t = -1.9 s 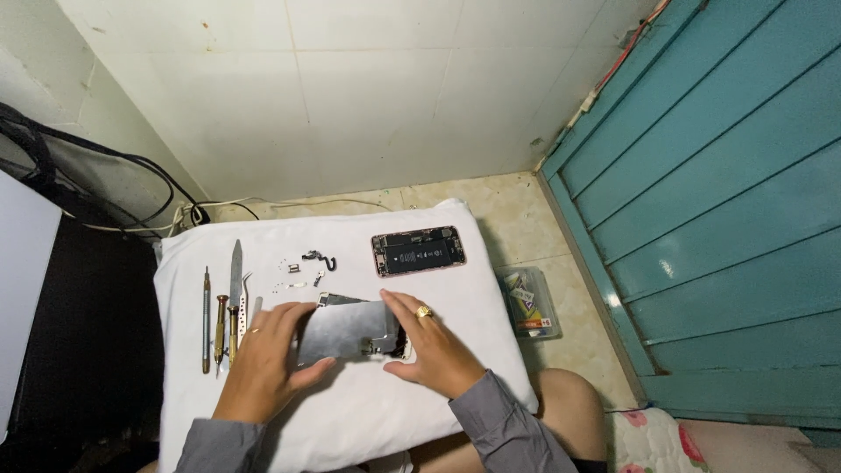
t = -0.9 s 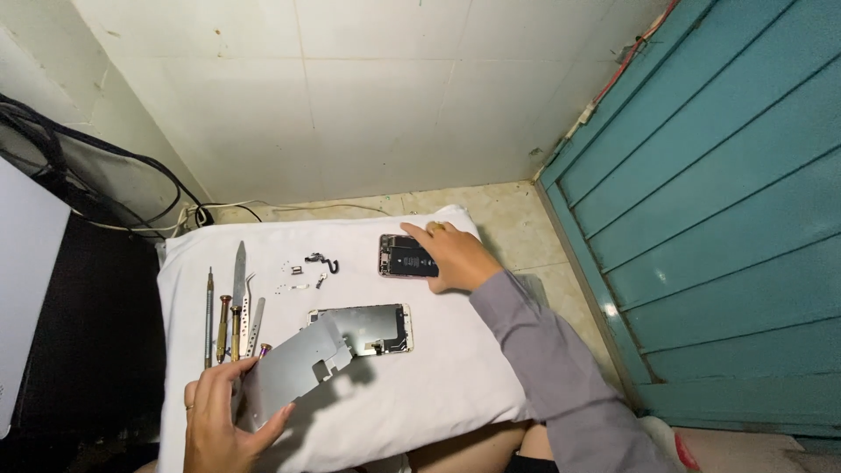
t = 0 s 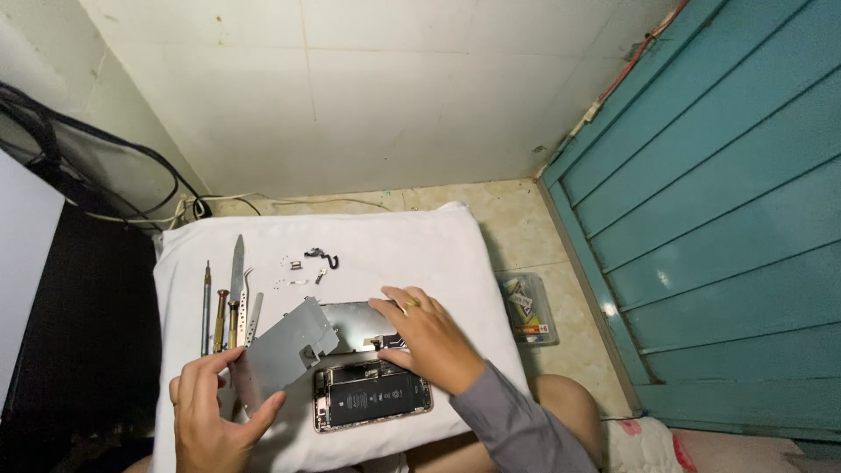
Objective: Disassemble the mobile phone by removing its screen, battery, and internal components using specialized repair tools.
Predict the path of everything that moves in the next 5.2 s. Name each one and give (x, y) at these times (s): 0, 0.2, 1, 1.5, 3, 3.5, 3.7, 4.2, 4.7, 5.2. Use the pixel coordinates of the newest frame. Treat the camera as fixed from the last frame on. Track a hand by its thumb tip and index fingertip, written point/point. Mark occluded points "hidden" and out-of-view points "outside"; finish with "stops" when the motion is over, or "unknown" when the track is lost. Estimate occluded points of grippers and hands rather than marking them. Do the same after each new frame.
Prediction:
metal display shield plate: (285, 351) (286, 346) (381, 257) (397, 222) (409, 255) stops
white-framed phone screen: (361, 327) (365, 325) (453, 257) stops
black camera flex cable: (322, 256) (322, 256) (322, 256) (322, 256) (322, 256) (322, 256) (322, 256) (347, 246) (376, 234) (374, 233)
left hand: (281, 396)/(240, 352) (282, 392)/(239, 349) (366, 283)/(350, 236) (362, 230)/(379, 203) (412, 303)/(399, 241) (400, 285)/(388, 223) (320, 244)/(320, 227) (333, 257)/(335, 235) (362, 241)/(367, 216) (324, 280)/(320, 273)
right hand: (383, 356)/(373, 303) (388, 353)/(367, 298) (440, 278)/(475, 255) (445, 282)/(479, 252) (448, 303)/(468, 245) (447, 303)/(466, 245) (466, 289)/(480, 249) (465, 289)/(476, 252) (467, 291)/(474, 253) (473, 294)/(471, 257)

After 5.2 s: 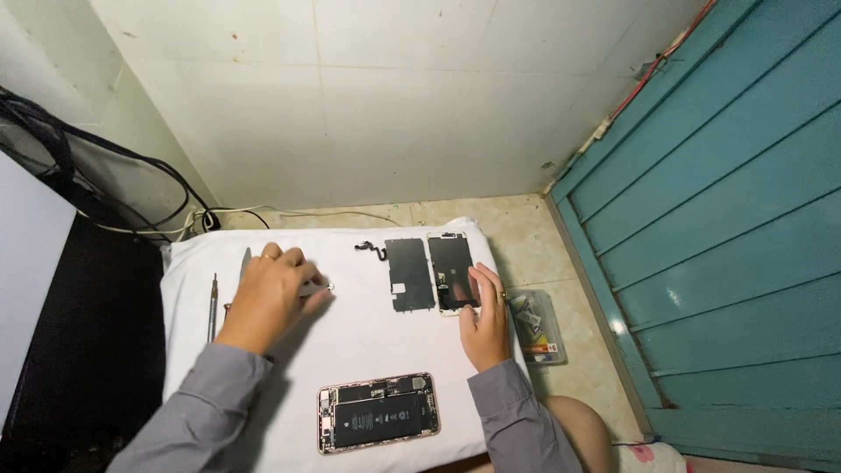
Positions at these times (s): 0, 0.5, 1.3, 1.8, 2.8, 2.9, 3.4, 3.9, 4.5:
home button with short flex: (325, 288) (350, 283) (376, 309) stops
small earpiece speaker: (301, 277) (301, 277) (301, 277) (318, 275) (350, 271) (352, 269) (365, 256) stops
thin silver bracket: (304, 294) (304, 294) (304, 294) (304, 294) (304, 294) (304, 294) (304, 294) (304, 294) (323, 288)
left hand: (320, 294)/(316, 286) (343, 283)/(342, 280) (377, 310)/(374, 307) (300, 283)/(299, 279) (347, 272)/(346, 267) (347, 273)/(345, 264) (355, 267)/(356, 255) (267, 283)/(273, 276) (315, 293)/(313, 292)
right hand: (470, 311)/(468, 273) (463, 307)/(465, 273) (459, 305)/(463, 277) (460, 303)/(466, 277) (458, 301)/(465, 276) (458, 302)/(465, 276) (453, 303)/(459, 278) (399, 314)/(386, 303) (418, 297)/(405, 295)

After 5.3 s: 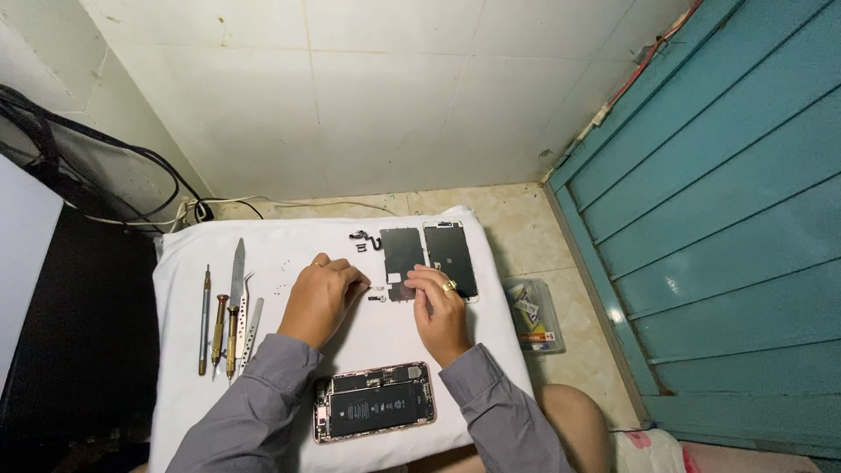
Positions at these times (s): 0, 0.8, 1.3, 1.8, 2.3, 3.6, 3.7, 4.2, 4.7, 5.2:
brass screwdriver with dark cap: (231, 342) hidden hidden (228, 337) (231, 329) (243, 245) (245, 242) (324, 218) (257, 215) (235, 265)
left hand: (364, 286)/(362, 287) (234, 325)/(232, 316) (242, 333)/(234, 341) (222, 343)/(211, 355) (228, 334)/(209, 350) (262, 256)/(248, 245) (264, 250)/(251, 240) (331, 228)/(325, 216) (279, 224)/(266, 212) (249, 277)/(238, 266)

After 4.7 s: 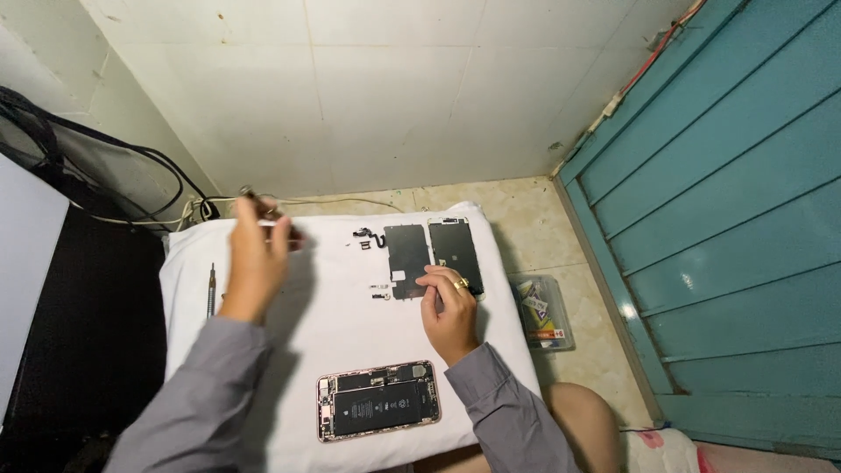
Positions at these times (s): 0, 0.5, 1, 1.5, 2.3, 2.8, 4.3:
brass screwdriver with dark cap: (264, 209) (245, 259) (255, 255) (273, 255) (362, 243) (250, 245) (292, 256)
left hand: (286, 218)/(273, 206) (258, 271)/(247, 260) (270, 265)/(260, 254) (294, 262)/(282, 250) (369, 252)/(365, 248) (266, 252)/(254, 243) (306, 261)/(300, 253)

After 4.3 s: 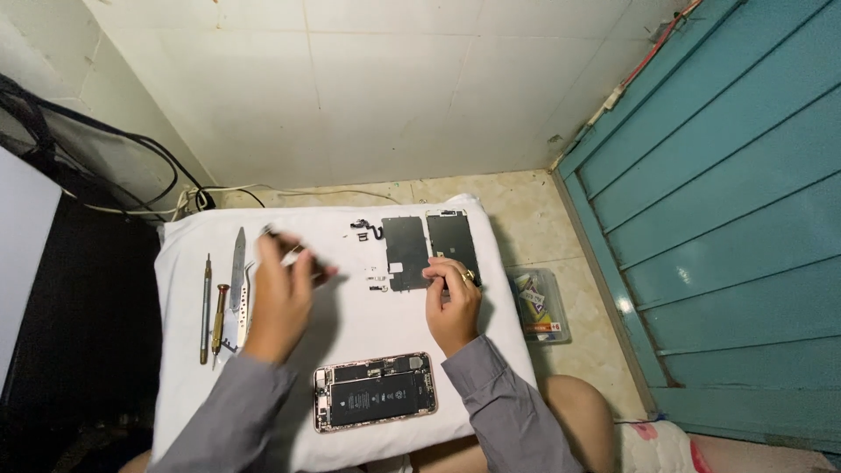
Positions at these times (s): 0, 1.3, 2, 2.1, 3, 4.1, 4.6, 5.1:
opened phone body with battery: (374, 392) (357, 341) (357, 345) (356, 345) (358, 340) stops
brass screwdriver with dark cap: (294, 248) (216, 370) (225, 354) (230, 355) hidden (225, 357) stops
curved perforated tweezers: (244, 305) (244, 305) (244, 305) (244, 305) (241, 294) (296, 349) (300, 349) (298, 357)
left hand: (309, 253)/(302, 245) (225, 375)/(219, 362) (237, 360)/(231, 339) (240, 363)/(237, 342) (246, 303)/(225, 301) (304, 353)/(293, 348) (302, 351)/(301, 353) (306, 355)/(303, 356)
right hand: (442, 275)/(427, 278) (372, 365)/(372, 315) (375, 371)/(351, 313) (373, 370)/(350, 314) (357, 371)/(364, 314) (356, 368)/(365, 319) (355, 369)/(364, 321) (355, 370)/(370, 309)

